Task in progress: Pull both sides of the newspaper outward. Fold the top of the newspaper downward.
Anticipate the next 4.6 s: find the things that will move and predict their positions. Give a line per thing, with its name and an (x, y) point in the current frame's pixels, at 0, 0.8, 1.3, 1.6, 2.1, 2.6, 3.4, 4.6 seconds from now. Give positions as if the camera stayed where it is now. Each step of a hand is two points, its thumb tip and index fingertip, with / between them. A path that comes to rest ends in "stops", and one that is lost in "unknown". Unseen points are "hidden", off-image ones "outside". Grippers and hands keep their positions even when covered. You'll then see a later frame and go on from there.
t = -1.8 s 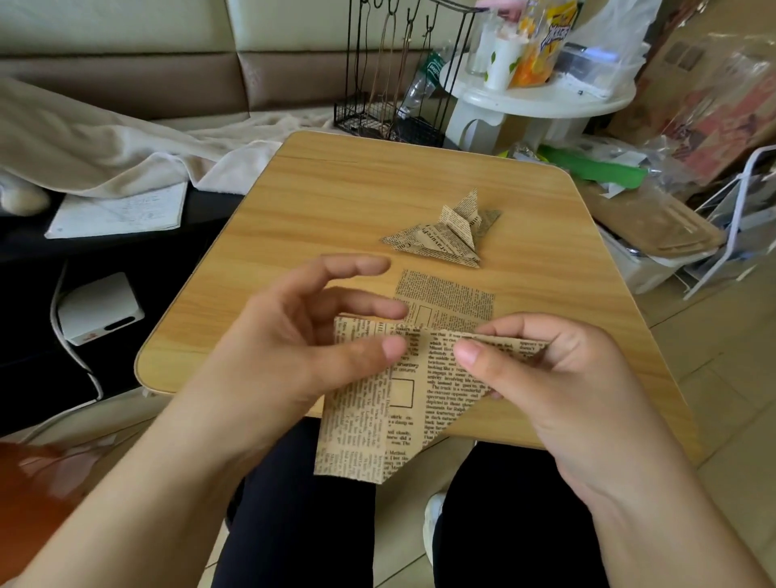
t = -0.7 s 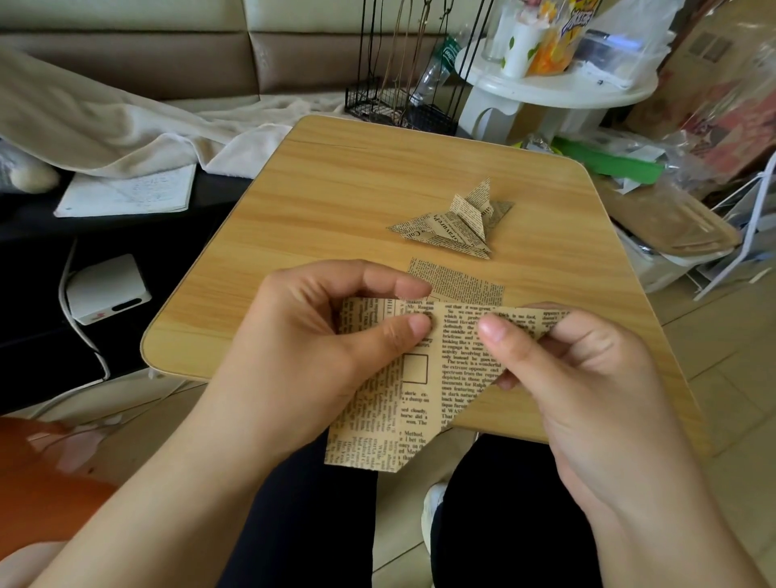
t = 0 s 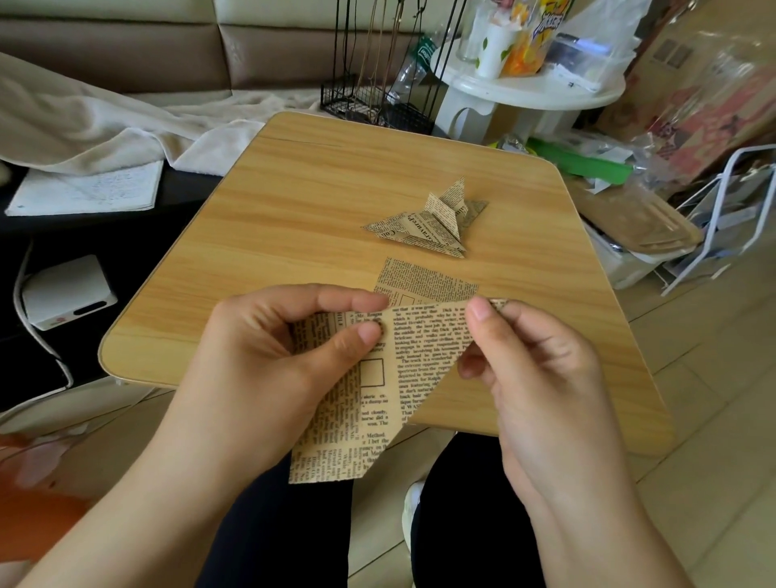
folded newspaper-print paper sheet: (376, 373) (354, 373) (353, 372) (357, 372) (348, 365) (345, 363) (344, 359) (337, 349)
left hand: (388, 332)/(399, 296) (368, 333)/(374, 319) (367, 340)/(367, 312) (363, 333)/(367, 303) (370, 335)/(359, 313) (369, 334)/(361, 329) (348, 322)/(346, 321) (319, 371)/(315, 372)
right hand: (469, 299)/(447, 325) (422, 328)/(420, 320) (376, 335)/(381, 351) (369, 337)/(381, 350) (371, 343)/(370, 338) (388, 400)/(366, 369) (365, 417)/(338, 381) (347, 389)/(332, 380)

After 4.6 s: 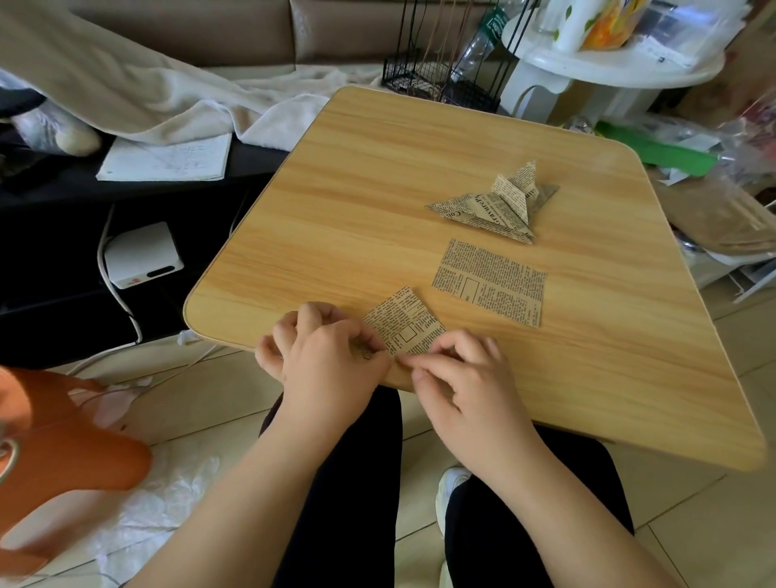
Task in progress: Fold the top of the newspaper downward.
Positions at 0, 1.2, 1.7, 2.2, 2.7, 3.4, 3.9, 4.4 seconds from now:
folded newspaper-print paper sheet: (404, 326) (412, 336) (420, 343) (429, 344) (495, 344) (519, 312) (508, 287) (493, 291)
left hand: (383, 346)/(380, 347) (380, 350)/(380, 345) (337, 338)/(352, 319) (370, 360)/(420, 343) (427, 374)/(448, 271) (494, 356)/(499, 318) (482, 329)/(440, 301) (463, 326)/(448, 307)
right hand: (415, 366)/(396, 356) (504, 373)/(506, 372) (410, 391)/(431, 379) (423, 394)/(427, 375) (530, 387)/(541, 356) (574, 365)/(568, 336) (571, 330)/(592, 312) (555, 329)/(563, 305)

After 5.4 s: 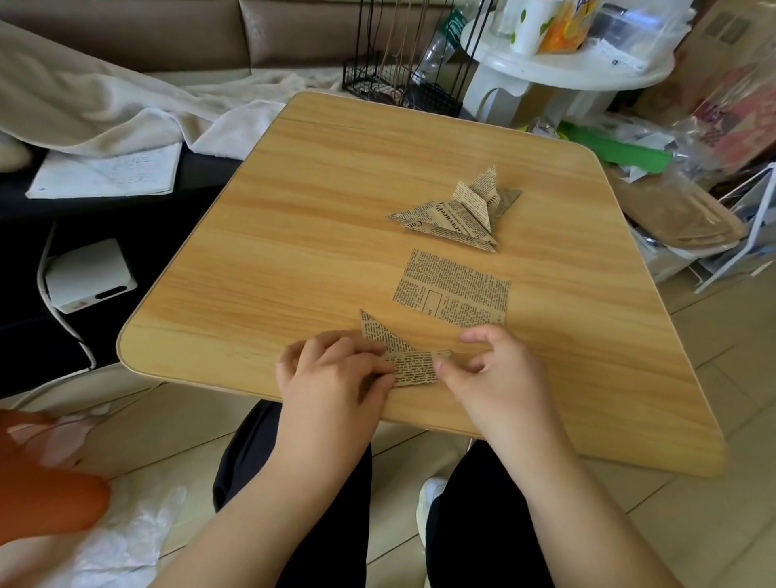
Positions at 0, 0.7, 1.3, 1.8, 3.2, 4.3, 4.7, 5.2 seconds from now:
folded newspaper-print paper sheet: (400, 358) (396, 361) (399, 361) (401, 361) (398, 363) (427, 368) (432, 336) (446, 309)
left hand: (397, 374)/(398, 376) (394, 378)/(390, 380) (399, 376)/(385, 375) (400, 373)/(388, 374) (370, 379)/(391, 367) (355, 422)/(375, 338) (468, 471)/(467, 358) (508, 437)/(480, 388)
right hand: (430, 350)/(453, 332) (414, 391)/(409, 397) (426, 380)/(448, 392) (453, 375)/(471, 388) (446, 389)/(470, 392) (473, 417)/(460, 394) (480, 429)/(470, 394) (513, 412)/(516, 397)

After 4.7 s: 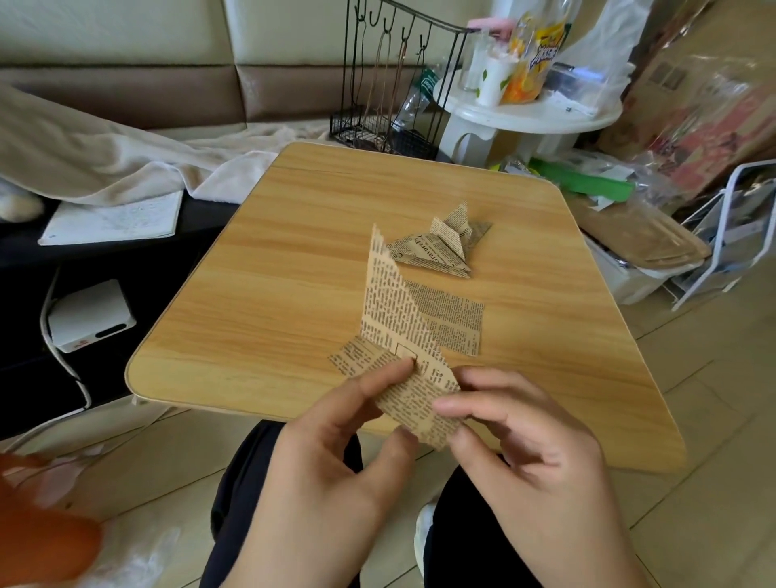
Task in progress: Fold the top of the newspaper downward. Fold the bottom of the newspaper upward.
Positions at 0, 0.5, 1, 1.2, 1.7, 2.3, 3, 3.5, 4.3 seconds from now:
folded newspaper-print paper sheet: (400, 346) (406, 321) (406, 329) (413, 343) (394, 351) (403, 374) (395, 376) (394, 383) (394, 384)
left hand: (430, 453)/(428, 362) (457, 420)/(435, 383) (445, 393)/(339, 354) (425, 391)/(339, 306) (447, 379)/(458, 349) (465, 405)/(482, 378) (458, 411)/(473, 366) (464, 415)/(479, 374) (461, 422)/(473, 384)
right hand: (444, 423)/(431, 391) (461, 401)/(465, 389) (433, 374)/(448, 383) (467, 383)/(454, 388) (466, 392)/(456, 406) (454, 410)/(486, 444) (493, 409)/(473, 404) (497, 401)/(484, 415) (471, 426)/(471, 443)

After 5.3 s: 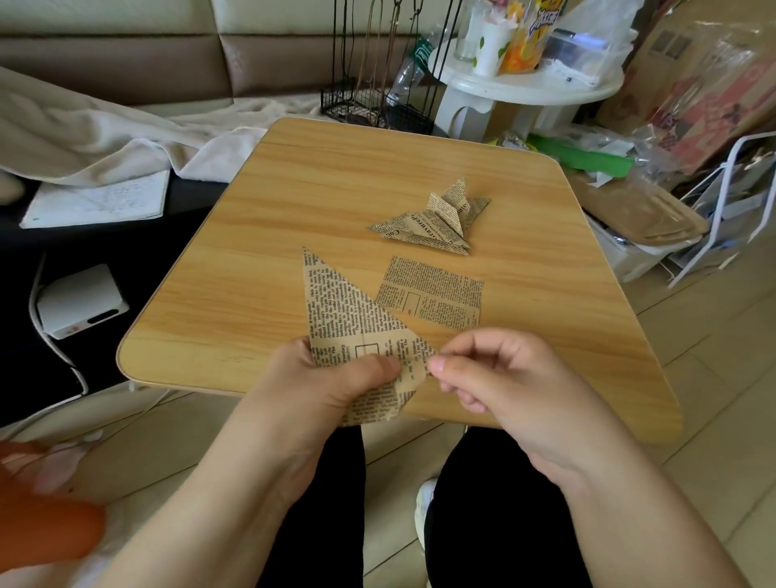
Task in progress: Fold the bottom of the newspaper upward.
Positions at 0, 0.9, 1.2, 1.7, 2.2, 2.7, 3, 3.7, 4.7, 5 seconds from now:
folded newspaper-print paper sheet: (361, 343) (360, 343) (358, 336) (357, 342) (356, 344) (355, 345) (353, 348) (353, 349) (349, 347) (345, 356)
left hand: (407, 379)/(410, 362) (368, 386)/(376, 382) (365, 376)/(372, 381) (365, 379)/(356, 383) (355, 385)/(353, 383) (362, 386)/(353, 380) (365, 382)/(351, 382) (349, 387)/(352, 380) (347, 384)/(351, 381) (341, 384)/(345, 360)
right hand: (424, 365)/(424, 374) (397, 370)/(413, 384) (381, 382)/(378, 382) (370, 382)/(379, 383) (372, 383)/(378, 380) (356, 387)/(373, 384) (356, 389)/(376, 385) (380, 387)/(387, 386) (394, 378)/(394, 372) (377, 413)/(376, 386)

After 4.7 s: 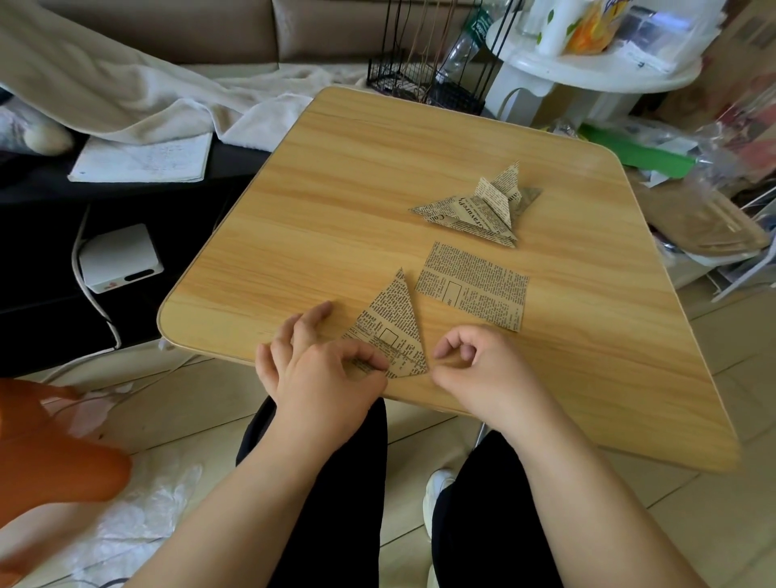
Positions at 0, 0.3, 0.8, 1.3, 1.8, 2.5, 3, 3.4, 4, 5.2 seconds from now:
folded newspaper-print paper sheet: (388, 332) (385, 340) (391, 356) (384, 351) (384, 350) (385, 375) (419, 348) (421, 339) (423, 345) (418, 348)
left hand: (382, 369)/(389, 367) (380, 369)/(386, 345) (343, 398)/(378, 370) (370, 364)/(350, 357) (392, 370)/(380, 360) (337, 374)/(372, 371) (399, 351)/(404, 345) (412, 357)/(412, 349) (408, 347)/(416, 338) (362, 351)/(372, 319)
right hand: (430, 368)/(432, 362) (412, 403)/(411, 375) (433, 389)/(427, 386) (425, 364)/(443, 372) (385, 370)/(418, 375) (412, 405)/(413, 379) (431, 351)/(445, 344) (413, 358)/(442, 365) (467, 357)/(484, 364) (432, 358)/(448, 339)

